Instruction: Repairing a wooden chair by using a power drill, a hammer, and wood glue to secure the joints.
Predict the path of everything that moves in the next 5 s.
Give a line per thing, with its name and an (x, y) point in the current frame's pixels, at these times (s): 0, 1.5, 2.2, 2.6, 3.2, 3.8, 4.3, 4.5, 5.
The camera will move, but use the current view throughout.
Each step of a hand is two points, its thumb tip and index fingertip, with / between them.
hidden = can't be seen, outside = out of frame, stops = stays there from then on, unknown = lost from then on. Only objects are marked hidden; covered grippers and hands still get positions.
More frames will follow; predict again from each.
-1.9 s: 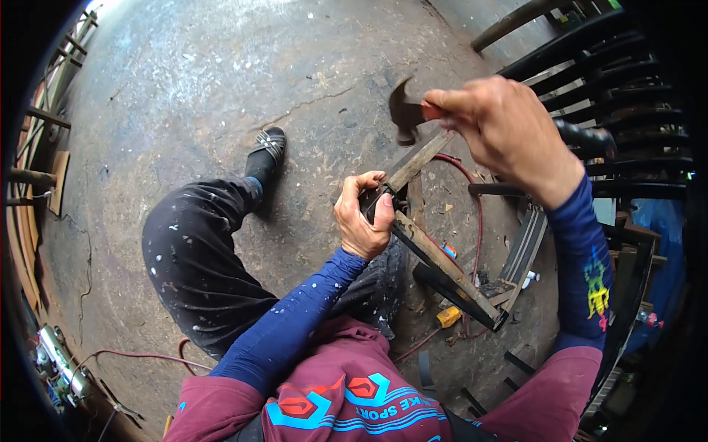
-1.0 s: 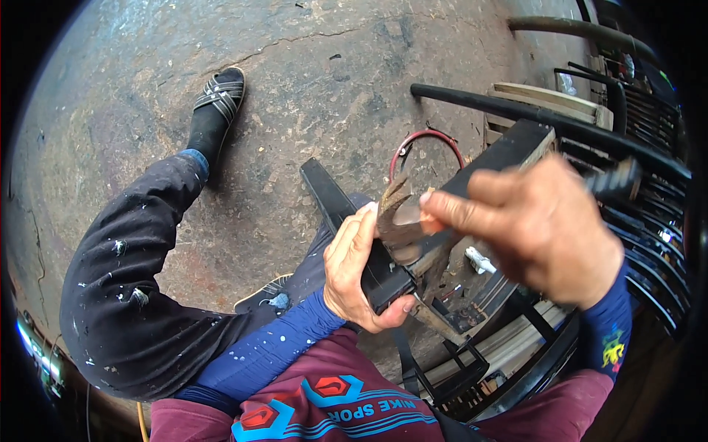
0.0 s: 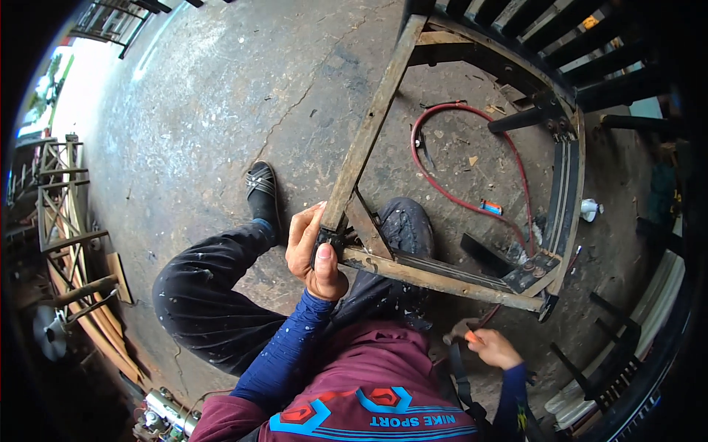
claw hammer with orange and black handle: (471, 337) hidden (446, 295) (446, 295) (446, 295) (446, 295) (446, 295) (446, 295) hidden
black wooden chair without a seat: (470, 144) (452, 133) (483, 125) (466, 141) (456, 118) (439, 91) (403, 85) (392, 79) (451, 92)
left hand: (330, 247)/(325, 204) (306, 247)/(302, 229) (371, 259)/(370, 231) (320, 251)/(321, 215) (298, 197)/(287, 180) (295, 194)/(281, 187) (256, 196)/(249, 186) (242, 205)/(241, 194) (297, 217)/(292, 210)
right hand: (471, 343)/(475, 340) (455, 274)/(467, 269) (500, 233)/(507, 231) (475, 256)/(481, 253) (463, 254)/(469, 251) (439, 304)/(448, 299) (531, 247)/(530, 246) (530, 234)/(528, 234) (549, 239)/(551, 236)

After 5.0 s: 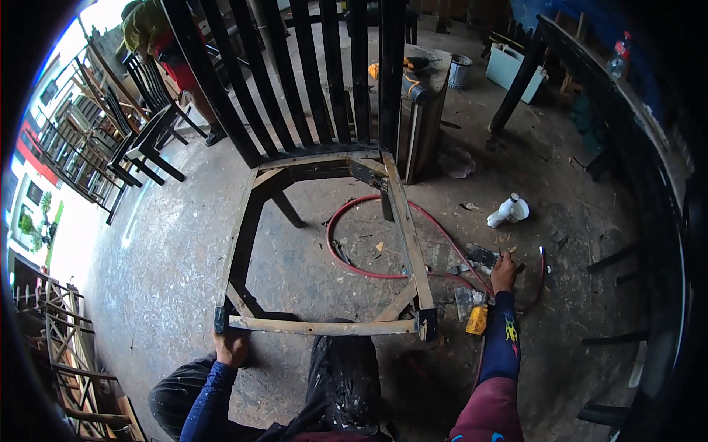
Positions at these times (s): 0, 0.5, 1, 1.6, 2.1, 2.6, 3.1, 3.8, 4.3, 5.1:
black wooden chair without a seat: (323, 199) (323, 206) (321, 209) (326, 211) (322, 211) (323, 214) (323, 210) (324, 214) (323, 215) (314, 215)
small metal hex key: hidden (329, 206) (267, 288) (278, 294) (273, 286) (273, 288) (274, 287) (265, 290) (255, 273) (260, 278)
left hand: (245, 330)/(241, 325) (256, 312)/(249, 294) (257, 319)/(245, 293) (259, 320)/(246, 294) (259, 320)/(245, 293) (258, 319)/(244, 292) (260, 322)/(243, 294) (258, 329)/(243, 300) (259, 327)/(242, 298) (260, 325)/(244, 294)
right hand: (497, 258)/(498, 255) (337, 207)/(328, 200) (266, 278)/(270, 285) (266, 282)/(269, 288) (266, 279)/(269, 283) (263, 279)/(266, 285) (274, 300)/(285, 301) (269, 290)/(266, 287) (257, 289)/(263, 288) (261, 283)/(262, 284)

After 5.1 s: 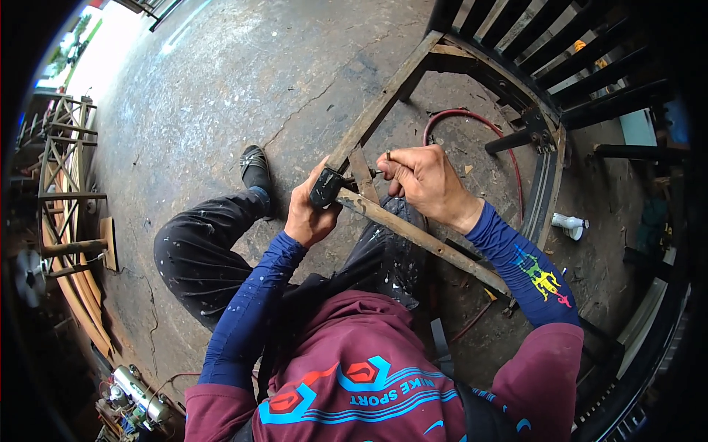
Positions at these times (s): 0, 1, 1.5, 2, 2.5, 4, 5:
small metal hex key: (387, 160) (386, 184) (386, 194) (384, 174) (384, 156) (372, 174) (376, 184)
left hand: (337, 200)/(338, 160) (344, 194)/(341, 155) (349, 214)/(337, 170) (332, 213)/(333, 173) (332, 200)/(336, 162) (320, 161)/(324, 150) (308, 181)/(319, 165)
right hand: (388, 169)/(383, 166) (383, 171)/(398, 185) (392, 203)/(389, 196) (391, 177)/(380, 162) (389, 164)/(388, 156) (382, 170)/(378, 170) (384, 190)/(378, 177)

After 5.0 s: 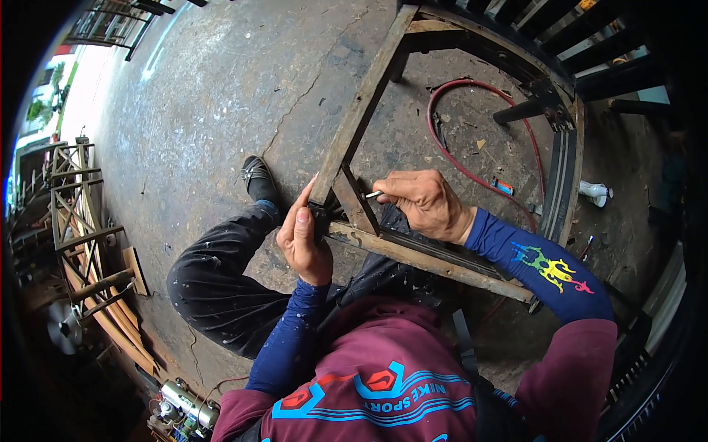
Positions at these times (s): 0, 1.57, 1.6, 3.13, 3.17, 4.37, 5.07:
black wooden chair without a seat: (470, 116) (469, 98) (473, 96) (454, 105) (456, 105) (478, 129) (506, 91)
white glue bottle: (593, 190) (593, 190) (593, 190) (621, 151) (604, 151) (534, 370) (510, 283)
left hand: (299, 208)/(310, 182) (294, 190)/(283, 162) (305, 191)/(287, 158) (324, 216)/(318, 193) (324, 216)/(319, 191) (351, 197)/(353, 169) (365, 120)/(356, 83)
right hand: (384, 199)/(374, 187) (567, 200)/(560, 211) (580, 219)/(572, 228) (629, 166)/(641, 138) (622, 162)/(628, 129) (540, 336)/(559, 331) (504, 287)/(527, 274)

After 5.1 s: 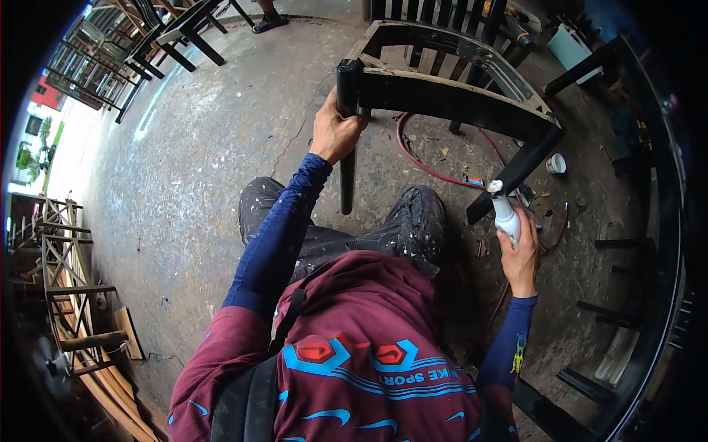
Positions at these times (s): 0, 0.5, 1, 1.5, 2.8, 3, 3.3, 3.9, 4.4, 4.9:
black wooden chair without a seat: (448, 77) (439, 75) (431, 114) (420, 104) (374, 98) (361, 115) (300, 121) (334, 108) (351, 129) (359, 112)
white glue bottle: (506, 215) (495, 69) (440, 125) (448, 105) (521, 131) (517, 107) (496, 178) (502, 141) (494, 137) (487, 89)
left hand: (361, 119)/(350, 97) (366, 123)/(349, 81) (368, 204)/(352, 167) (365, 212)/(363, 178) outside outside (199, 15)/(190, 26) (275, 8)/(262, 9) (309, 42)/(293, 33) (456, 194)/(418, 133)
right hand: (504, 230)/(518, 212) (506, 104)/(504, 62) (466, 116)/(425, 87) (454, 108)/(422, 78) (523, 125)/(518, 125) (521, 103)/(527, 107) (488, 175)/(487, 161) (478, 137)/(481, 135) (481, 139)/(492, 131) (517, 97)/(502, 71)

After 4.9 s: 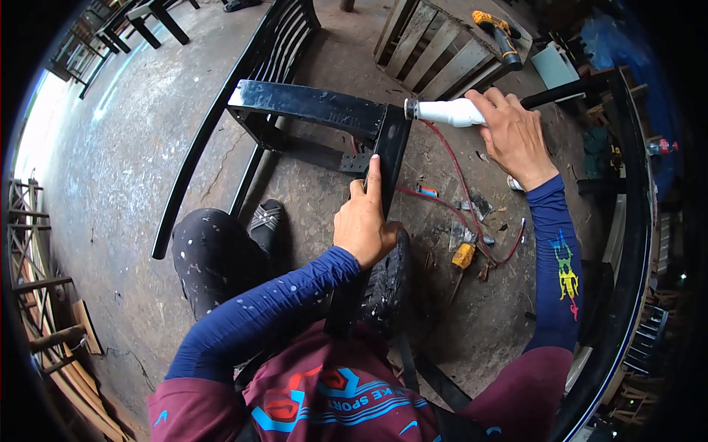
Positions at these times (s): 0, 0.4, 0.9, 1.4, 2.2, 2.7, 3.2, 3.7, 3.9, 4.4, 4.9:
black wooden chair without a seat: (304, 127) (307, 128) (300, 136) (297, 138) (296, 142) (301, 138) (303, 129) (298, 133) stops
white glue bottle: (454, 112) (437, 91) (433, 81) (427, 87) (437, 81) (455, 41) (470, 28) (436, 80) (441, 80) (438, 90) (435, 94)
left hand: (399, 223)/(366, 155) (385, 217)/(378, 158) (395, 216)/(381, 155) (394, 209)/(384, 156) (401, 212)/(388, 159) (408, 214)/(388, 154) (403, 222)/(385, 157) (405, 227)/(387, 160) (404, 224)/(387, 160) stops
right hand: (486, 126)/(474, 97) (467, 82)/(440, 66) (460, 59)/(436, 52) (466, 56)/(419, 45) (466, 59)/(439, 51) (485, 42)/(455, 29) (504, 46)/(465, 30) (471, 56)/(442, 45) (473, 62)/(448, 48) (468, 69)/(443, 57) (465, 73)/(439, 62)

